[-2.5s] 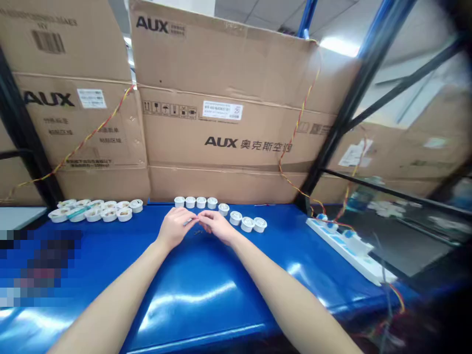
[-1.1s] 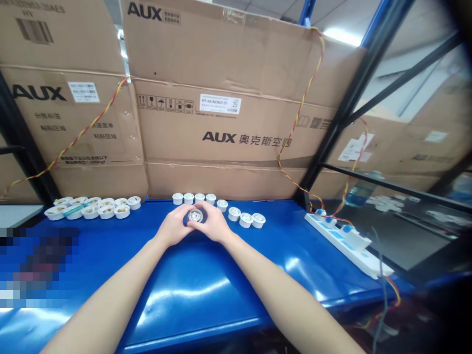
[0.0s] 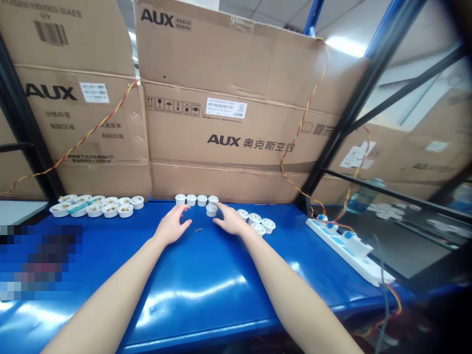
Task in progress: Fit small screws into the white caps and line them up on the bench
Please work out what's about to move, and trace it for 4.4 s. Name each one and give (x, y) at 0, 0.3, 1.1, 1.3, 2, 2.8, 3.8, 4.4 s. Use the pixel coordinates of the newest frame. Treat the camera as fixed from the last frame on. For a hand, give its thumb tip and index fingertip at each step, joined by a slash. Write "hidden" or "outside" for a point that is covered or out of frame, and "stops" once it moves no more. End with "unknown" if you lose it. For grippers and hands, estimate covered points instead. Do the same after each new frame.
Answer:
white round cap: (212, 209) (205, 211) (184, 214) (184, 214) (194, 215) (196, 214) hidden (241, 220)
left hand: (190, 219)/(191, 209) (187, 221)/(191, 214) (185, 221)/(189, 208) (187, 222)/(189, 207) (196, 220)/(201, 209) (200, 220)/(201, 208) (189, 218)/(187, 205) (189, 221)/(192, 212)
right hand: (214, 219)/(213, 201) (206, 224)/(202, 219) (205, 230)/(205, 230) (204, 225)/(206, 226) (196, 217)/(199, 219) (201, 208)/(208, 215) (231, 212)/(234, 210) (212, 212)/(213, 204)

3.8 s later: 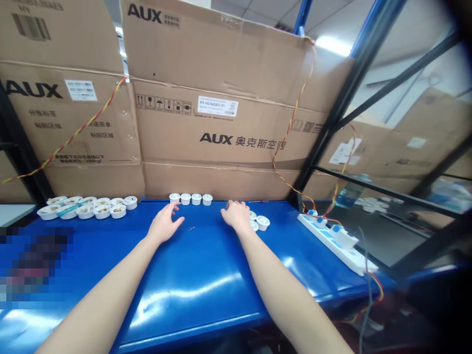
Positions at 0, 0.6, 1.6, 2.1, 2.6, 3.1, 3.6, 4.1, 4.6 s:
white round cap: (207, 200) (206, 203) (179, 217) (179, 217) (179, 216) (179, 215) (179, 215) (189, 213) (191, 215)
left hand: (183, 217)/(182, 204) (184, 220)/(186, 211) (184, 223)/(188, 212) (183, 223)/(188, 211) (193, 220)/(196, 217) (194, 218)/(192, 220) (189, 220)/(189, 206) (188, 220)/(189, 209) (191, 220)/(192, 210)
right hand: (225, 210)/(229, 208) (207, 211)/(208, 203) (199, 229)/(196, 229) (199, 229)/(198, 230) (195, 217)/(195, 222) (193, 218)/(194, 219) (196, 215)/(195, 217) (194, 215)/(194, 216) (190, 215)/(198, 213)

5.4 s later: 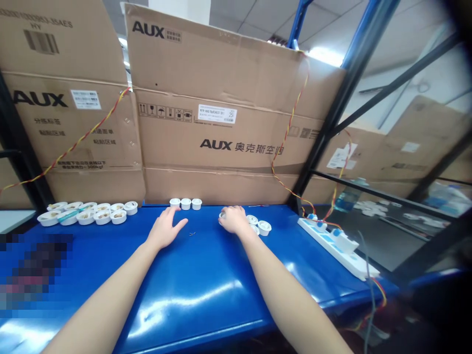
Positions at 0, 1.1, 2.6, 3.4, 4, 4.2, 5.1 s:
white round cap: (196, 204) (179, 222) hidden (190, 222) (194, 217) (210, 221) (230, 224)
left hand: (185, 219)/(181, 210) (181, 227)/(187, 219) (192, 225)/(193, 218) (192, 227)/(196, 214) (192, 229)/(193, 206) (187, 227)/(186, 209) (182, 228)/(185, 220)
right hand: (221, 218)/(222, 215) (200, 231)/(196, 228) (195, 220)/(196, 224) (194, 221)/(195, 223) (192, 226)/(191, 210) (205, 224)/(207, 214) (193, 217)/(188, 202)

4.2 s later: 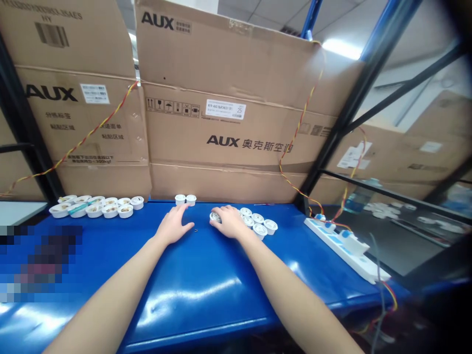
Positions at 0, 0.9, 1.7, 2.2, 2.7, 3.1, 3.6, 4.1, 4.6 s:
white round cap: (215, 217) (235, 221) stops
white round cap: (191, 200) (191, 200) (186, 213) (187, 213) (187, 212) (186, 214) (191, 215) (194, 217) (197, 216)
left hand: (192, 223)/(192, 205) (187, 223)/(190, 216) (186, 224)/(190, 207) (187, 224)/(191, 209) (187, 225)/(191, 209) (187, 224)/(190, 210) (190, 221)/(196, 209) (195, 221)/(198, 213) (198, 223)/(201, 213)
right hand: (210, 220)/(212, 211) (197, 213)/(193, 198) (200, 229)/(193, 227) (198, 230)/(194, 230) (198, 229)/(196, 228) (202, 225)/(203, 225) (197, 217)/(199, 219) (197, 216)/(199, 219) (194, 223)/(200, 212)

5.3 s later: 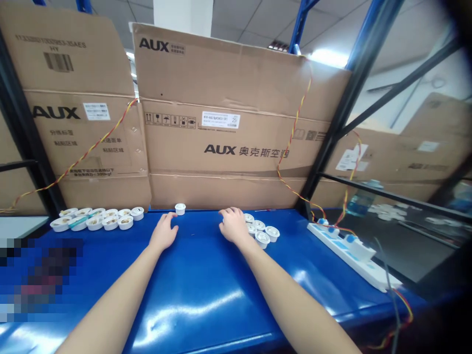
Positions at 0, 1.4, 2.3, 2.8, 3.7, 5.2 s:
white round cap: (180, 208) (187, 227) (188, 227) (191, 228) (194, 229) hidden
left hand: (176, 226)/(178, 217) (193, 230)/(197, 221) (198, 233)/(197, 217) (192, 234)/(196, 218) (193, 233)/(201, 221) (196, 241)/(198, 220)
right hand: (221, 222)/(218, 215) (203, 225)/(201, 230) (200, 225)/(200, 229) (199, 227)/(198, 229) (198, 228)/(199, 230) (222, 223)/(218, 225)

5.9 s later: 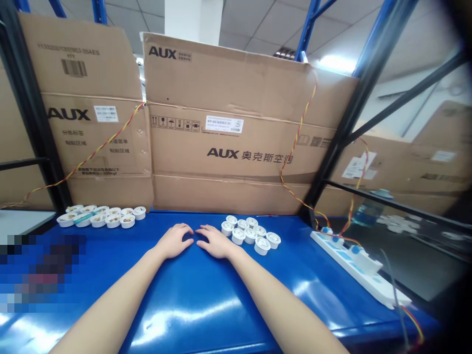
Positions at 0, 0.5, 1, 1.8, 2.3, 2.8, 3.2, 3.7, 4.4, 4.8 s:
white round cap: (238, 236) (238, 236) (238, 236) (238, 236) (238, 236) (238, 236) hidden hidden hidden (216, 236)
left hand: (192, 240)/(194, 236) (192, 240)/(194, 236) (192, 241)/(194, 236) (192, 241)/(194, 236) (192, 241)/(194, 236) (192, 241)/(194, 236) (192, 240)/(194, 236) (193, 241)/(194, 237) (192, 241)/(194, 235) (192, 241)/(197, 224)
right hand: (197, 243)/(195, 231) (197, 244)/(194, 232) (197, 244)/(195, 232) (197, 244)/(195, 232) (197, 244)/(195, 232) (201, 235)/(198, 223) (216, 232)/(220, 216) (212, 234)/(216, 218) (200, 247)/(196, 226) (208, 250)/(210, 228)

